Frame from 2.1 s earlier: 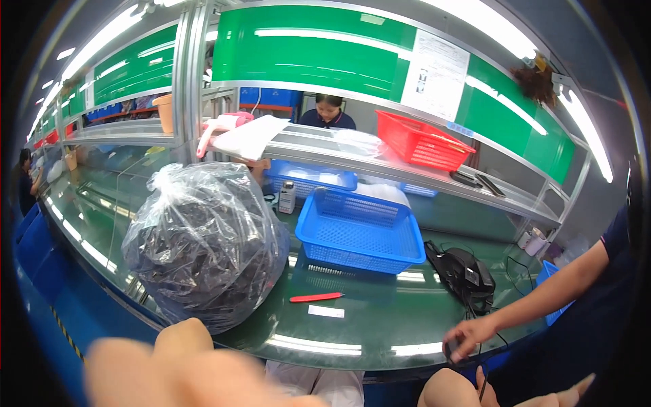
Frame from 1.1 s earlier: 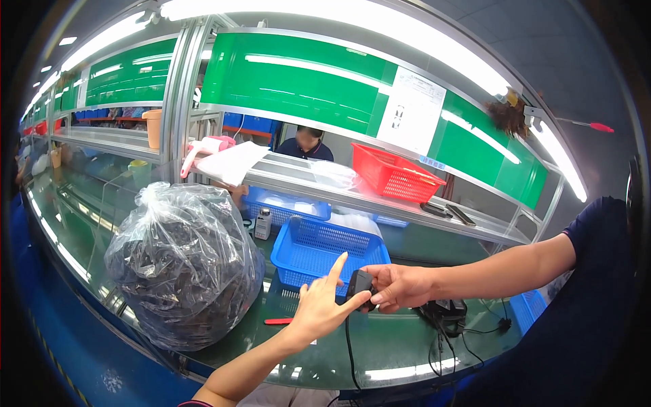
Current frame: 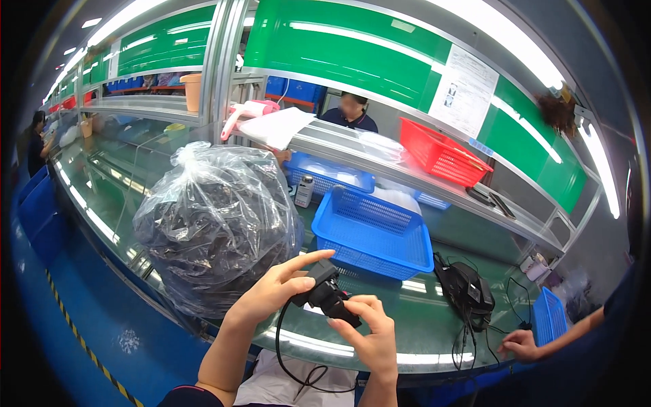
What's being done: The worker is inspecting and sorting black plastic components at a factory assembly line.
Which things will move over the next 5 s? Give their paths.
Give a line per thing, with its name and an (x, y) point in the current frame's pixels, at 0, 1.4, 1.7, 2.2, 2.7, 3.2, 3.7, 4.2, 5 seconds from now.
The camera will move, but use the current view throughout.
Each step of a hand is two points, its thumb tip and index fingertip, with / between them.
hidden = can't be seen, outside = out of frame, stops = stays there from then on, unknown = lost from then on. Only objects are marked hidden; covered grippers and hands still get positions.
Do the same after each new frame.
left hand: (311, 285)/(326, 258) (345, 302)/(358, 279) (351, 301)/(366, 265) (345, 265)/(337, 226) (373, 266)/(381, 250) (352, 255)/(358, 242) (352, 301)/(359, 296) (326, 335)/(329, 323) (428, 389)/(440, 358)
right hand: (330, 322)/(338, 303) (331, 323)/(342, 319) (331, 323)/(336, 321) (320, 316)/(323, 311) (317, 336)/(326, 325) (301, 340)/(323, 329) (354, 327)/(349, 326) (396, 372)/(394, 368) outside

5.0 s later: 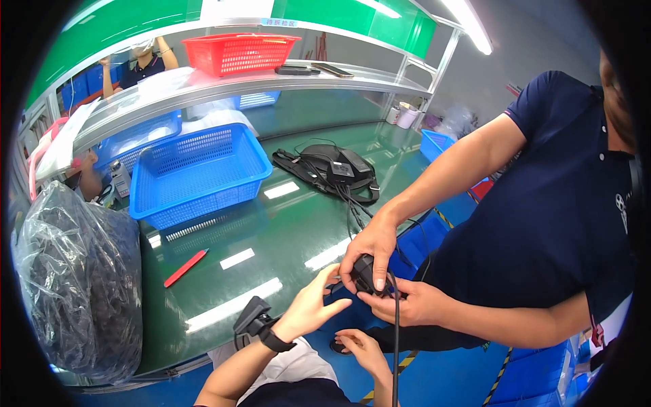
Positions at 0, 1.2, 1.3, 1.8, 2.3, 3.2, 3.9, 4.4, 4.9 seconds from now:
left hand: (350, 304)/(338, 263) (271, 262)/(245, 232) (263, 263)/(234, 233) (209, 276)/(190, 239) (229, 279)/(241, 287) (272, 290)/(269, 271) (259, 312)/(246, 297) (228, 315)/(205, 299) (255, 321)/(242, 309)
right hand: (343, 337)/(338, 333) (277, 252)/(271, 230) (269, 264)/(264, 233) (224, 271)/(223, 245) (332, 263)/(330, 248) (271, 271)/(266, 227) (207, 282)/(179, 234) (189, 297)/(175, 212) (200, 264)/(183, 216)

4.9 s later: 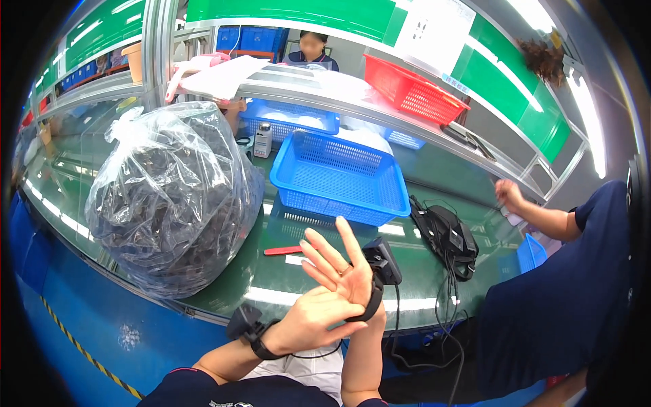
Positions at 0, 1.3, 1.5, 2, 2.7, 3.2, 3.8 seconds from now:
left hand: (359, 325)/(357, 311) (264, 287)/(269, 277) (147, 221)/(147, 201) (147, 130)/(142, 109) (131, 133)/(137, 113) (139, 136)/(140, 123) (141, 143)/(138, 127)
right hand: (361, 262)/(351, 215) (354, 218)/(352, 203) (339, 214)/(335, 201) (292, 236)/(283, 224) (151, 122)/(153, 99) (158, 139)/(155, 125) (143, 140)/(147, 128)

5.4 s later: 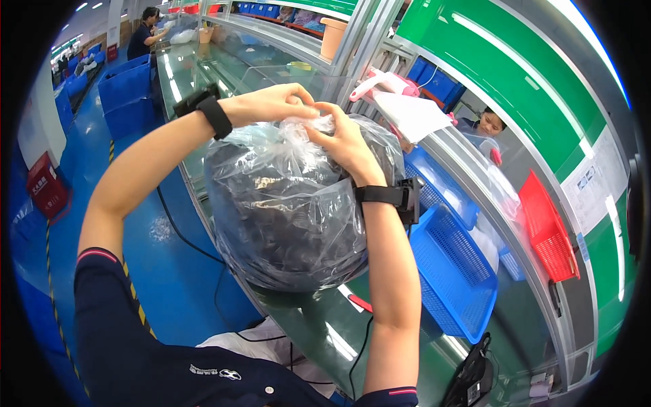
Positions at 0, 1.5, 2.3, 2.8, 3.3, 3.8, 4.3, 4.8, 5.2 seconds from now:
clear plastic bag of black parts: (295, 203) (296, 205) (296, 198) (282, 207) (271, 189) (302, 190) stops
left hand: (308, 117)/(316, 103) (314, 99)/(304, 78) (190, 207)/(194, 165) (286, 183)/(278, 147) (294, 246)/(295, 220) (239, 173)/(221, 152) (222, 218)/(218, 135) (283, 128)/(289, 117) (264, 96)/(267, 87)
right hand: (304, 130)/(318, 102) (331, 131)/(339, 118) (382, 115)/(378, 113) (343, 133)/(336, 119) (367, 159)/(358, 160) (395, 209)/(408, 185) (396, 274)/(410, 244) (397, 321)/(399, 298) (391, 322)/(393, 301)

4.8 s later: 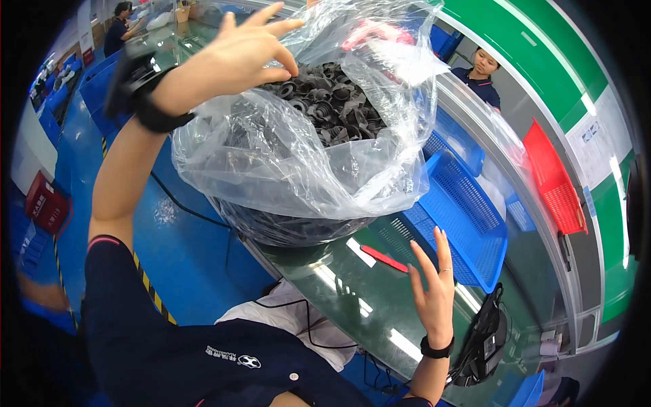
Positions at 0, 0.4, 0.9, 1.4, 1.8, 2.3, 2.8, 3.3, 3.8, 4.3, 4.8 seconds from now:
light blue paper slip: (252, 89) (252, 89) (285, 47) (431, 193) (412, 204) (448, 212) (462, 180) (499, 159) (494, 111) (470, 104) (473, 107)
left hand: (277, 77)/(281, 66) (252, 52)/(255, 43) (275, 31)/(274, 29) (411, 183)/(408, 157) (396, 158)/(391, 142) (387, 196)/(379, 200) (396, 158)/(396, 167) (252, 148)/(250, 183) (256, 295)/(259, 290) (225, 266)/(221, 269) (238, 273)/(249, 277)
right hand: (414, 269)/(415, 245) (408, 271)/(409, 248) (412, 271)/(411, 251) (420, 244)/(437, 193) (422, 242)/(428, 222) (489, 207)/(490, 192) (450, 225)/(452, 204) (501, 183)/(499, 175) (502, 121)/(504, 122) (487, 107)/(503, 106) (469, 235)/(473, 220)

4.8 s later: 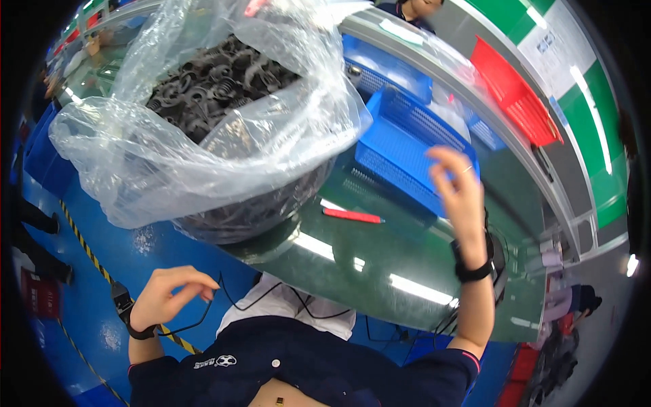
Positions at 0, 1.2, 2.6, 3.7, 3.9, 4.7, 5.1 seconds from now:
clear plastic bag of black parts: (219, 122) (243, 104) (242, 102) (227, 123) stops
red craft knife: (353, 216) hidden hidden (417, 287) (411, 283) (392, 286) (391, 284)
left hand: (204, 288)/(215, 289) (213, 220)/(180, 101) (247, 217)/(231, 141) (244, 284)/(244, 286) (255, 291)/(255, 292) (276, 274)/(274, 276) (262, 262)/(262, 264)
right hand: (434, 170)/(434, 153) (372, 219)/(372, 209) (408, 248)/(410, 236) (410, 281)/(415, 269) (404, 279)/(407, 267) (384, 287)/(385, 274) (382, 285)/(384, 271)

